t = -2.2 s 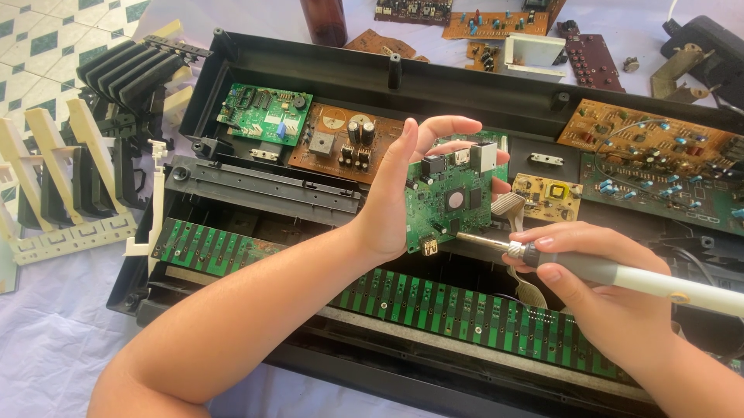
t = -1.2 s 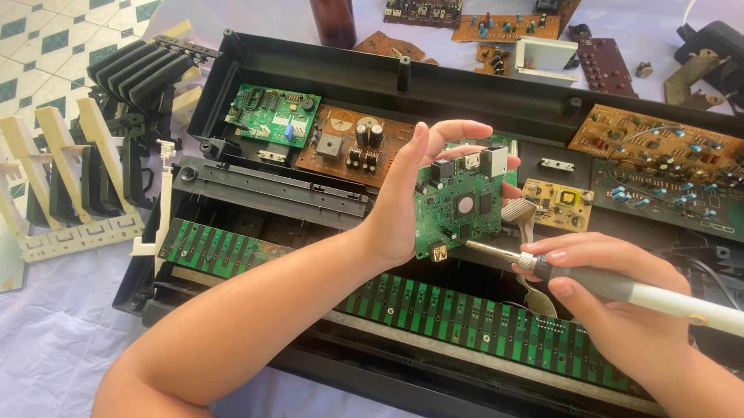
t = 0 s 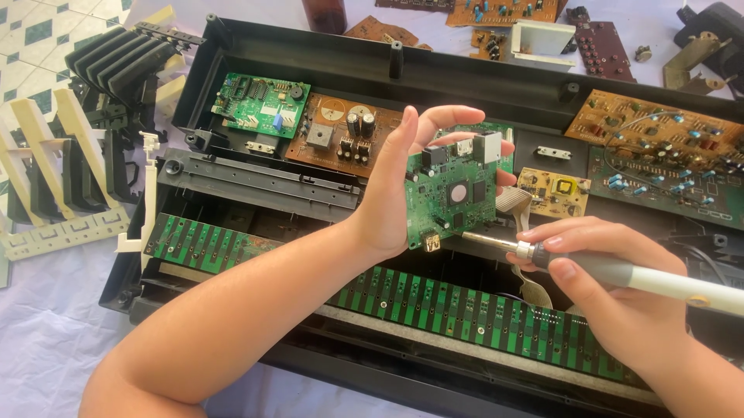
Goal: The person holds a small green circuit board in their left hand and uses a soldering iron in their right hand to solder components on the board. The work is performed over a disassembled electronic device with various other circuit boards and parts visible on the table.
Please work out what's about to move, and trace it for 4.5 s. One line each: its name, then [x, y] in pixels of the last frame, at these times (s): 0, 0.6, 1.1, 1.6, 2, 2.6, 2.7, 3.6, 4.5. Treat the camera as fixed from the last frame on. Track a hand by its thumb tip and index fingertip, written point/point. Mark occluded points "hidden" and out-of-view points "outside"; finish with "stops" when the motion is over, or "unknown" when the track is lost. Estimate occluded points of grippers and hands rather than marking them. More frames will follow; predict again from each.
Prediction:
white and gray soldering iron: [615, 272] [657, 259] [649, 257] [653, 249] [646, 267] [645, 253] [650, 250] [650, 257] [656, 254]
right hand: [558, 259]/[548, 252] [600, 241]/[589, 233] [598, 239]/[586, 231] [603, 231]/[587, 225] [597, 251]/[585, 233] [592, 227]/[577, 227] [596, 226]/[579, 227] [600, 229]/[584, 231] [609, 232]/[597, 229]

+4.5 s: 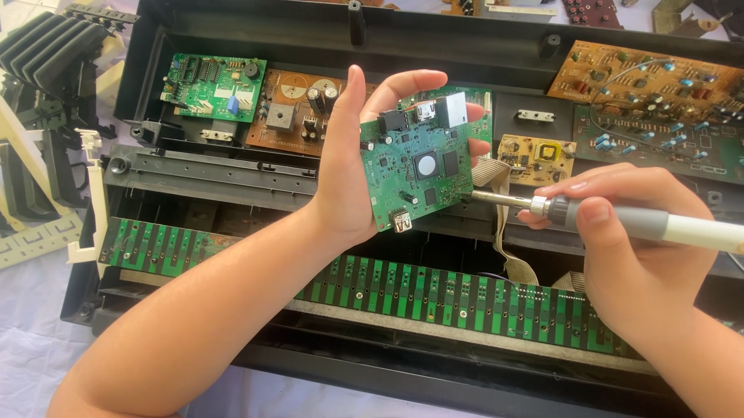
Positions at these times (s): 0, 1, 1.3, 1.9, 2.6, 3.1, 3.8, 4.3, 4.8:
white and gray soldering iron: [643, 224] [642, 231] [638, 237] [640, 244] [638, 236] [650, 216] [640, 229] [640, 227] [647, 224]
left hand: [358, 71]/[442, 83] [363, 77]/[447, 85] [363, 78]/[446, 86] [366, 80]/[448, 88] [365, 78]/[447, 88] [370, 86]/[453, 96] stops
right hand: [591, 203]/[579, 199] [589, 207]/[582, 203] [580, 209]/[578, 207] [579, 208]/[580, 210] [583, 205]/[585, 207] [598, 192]/[592, 190] [583, 198]/[583, 202] [584, 198]/[584, 203] [591, 195]/[587, 196]

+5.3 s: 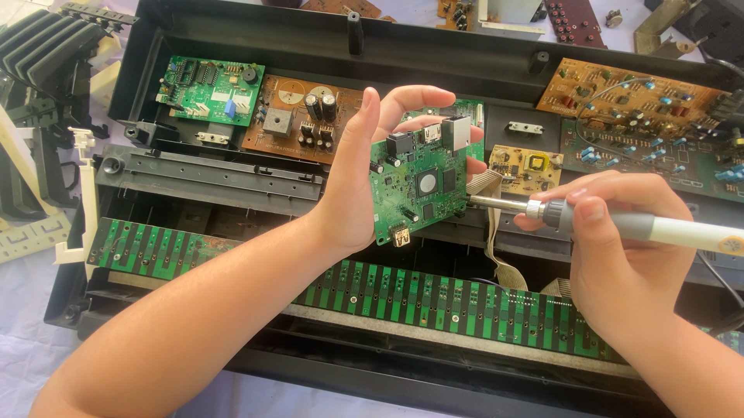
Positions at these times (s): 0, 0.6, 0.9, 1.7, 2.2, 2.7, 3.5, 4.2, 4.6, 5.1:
white and gray soldering iron: [634, 226] [628, 238] [629, 239] [629, 241] [621, 246] [621, 245] [637, 232] [635, 233] [632, 232] [630, 237]
left hand: [374, 94]/[451, 106] [375, 94]/[450, 105] [377, 95]/[452, 108] [379, 96]/[452, 111] [381, 98]/[455, 111] [382, 97]/[455, 110] [379, 94]/[453, 107] [377, 94]/[452, 105] [371, 91]/[444, 92] [371, 91]/[443, 91]
right hand: [586, 202]/[580, 201] [573, 206]/[571, 211] [576, 208]/[574, 211] [576, 208]/[575, 212] [565, 215]/[566, 219] [569, 215]/[567, 217] [583, 203]/[581, 206] [581, 204]/[579, 206] [585, 219]/[579, 204] [578, 221]/[569, 212]

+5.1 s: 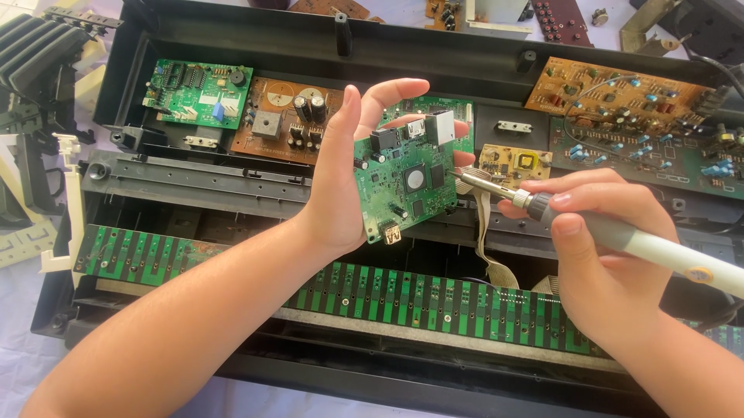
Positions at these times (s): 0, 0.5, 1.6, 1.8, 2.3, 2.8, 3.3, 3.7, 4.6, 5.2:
left hand: [355, 93]/[429, 92] [368, 101]/[439, 103] [359, 95]/[429, 90] [361, 95]/[429, 92] [358, 95]/[431, 93] [363, 93]/[441, 106] [362, 94]/[440, 106] [364, 94]/[443, 108] stops
right hand: [564, 219]/[556, 210] [559, 230]/[550, 216] [568, 213]/[560, 208] [570, 208]/[563, 206] [574, 210]/[565, 206] [543, 220]/[550, 205] [553, 210]/[556, 203] [556, 209]/[561, 199] [560, 203]/[563, 198] [554, 210]/[557, 202]

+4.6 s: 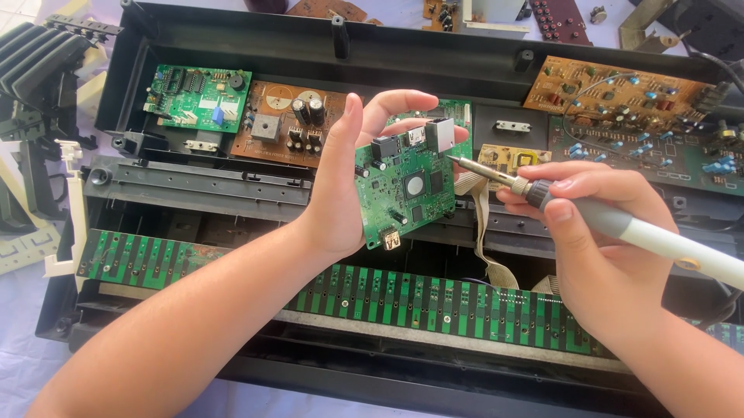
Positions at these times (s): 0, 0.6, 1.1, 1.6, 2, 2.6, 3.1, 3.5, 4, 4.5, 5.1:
small green circuit board with ports: [406, 185] [406, 187] [405, 185] [410, 192] [409, 190] [408, 191] [412, 193] stops
white and gray soldering iron: [611, 222] [607, 229] [607, 223] [569, 262] [564, 262] [563, 274] [552, 280] [562, 278] [565, 284] [551, 300] [545, 305]
left hand: [357, 97]/[437, 110] [357, 100]/[439, 112] [360, 102]/[438, 114] [366, 110]/[442, 114] [364, 107]/[439, 112] [364, 110]/[441, 113] [379, 115]/[447, 114] [376, 116]/[450, 117] [365, 115]/[449, 115] [377, 131]/[452, 115] [384, 131]/[453, 117]
right hand: [557, 203]/[560, 197] [551, 210]/[554, 202] [544, 212]/[553, 199] [506, 248]/[508, 237] [500, 239]/[499, 241] [497, 259]/[490, 260] [494, 265]/[486, 266] [498, 263]/[494, 265] [505, 268]/[499, 265] [496, 279]/[484, 282] [489, 281]/[479, 281]

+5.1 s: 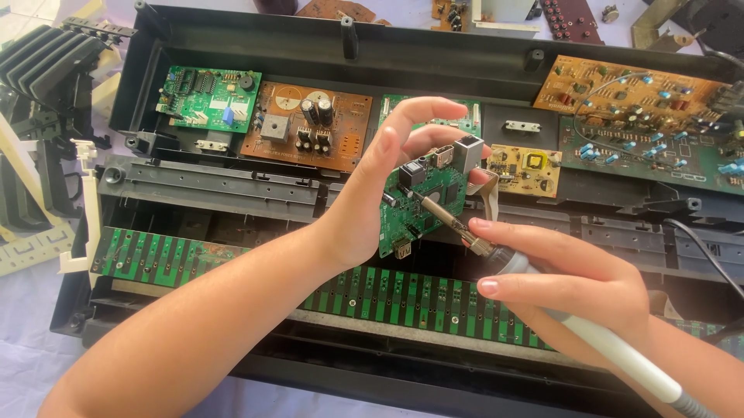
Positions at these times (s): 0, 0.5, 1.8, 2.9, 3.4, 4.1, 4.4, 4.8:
small green circuit board with ports: [424, 199] [423, 199] [436, 192] stops
white and gray soldering iron: [556, 309] [562, 302] [593, 322] [593, 314] [575, 339] [563, 345] stops
left hand: [394, 133]/[463, 119] [395, 137]/[466, 125] [408, 215]/[475, 135] [405, 201]/[476, 134] [403, 193]/[474, 132] [398, 183]/[471, 132] [400, 187]/[472, 134] [402, 194]/[472, 135]
right hand: [497, 284]/[487, 284] [504, 279]/[490, 283] [534, 331]/[512, 320] [551, 320]/[522, 306] [510, 331]/[490, 317] [506, 342]/[483, 327] stops

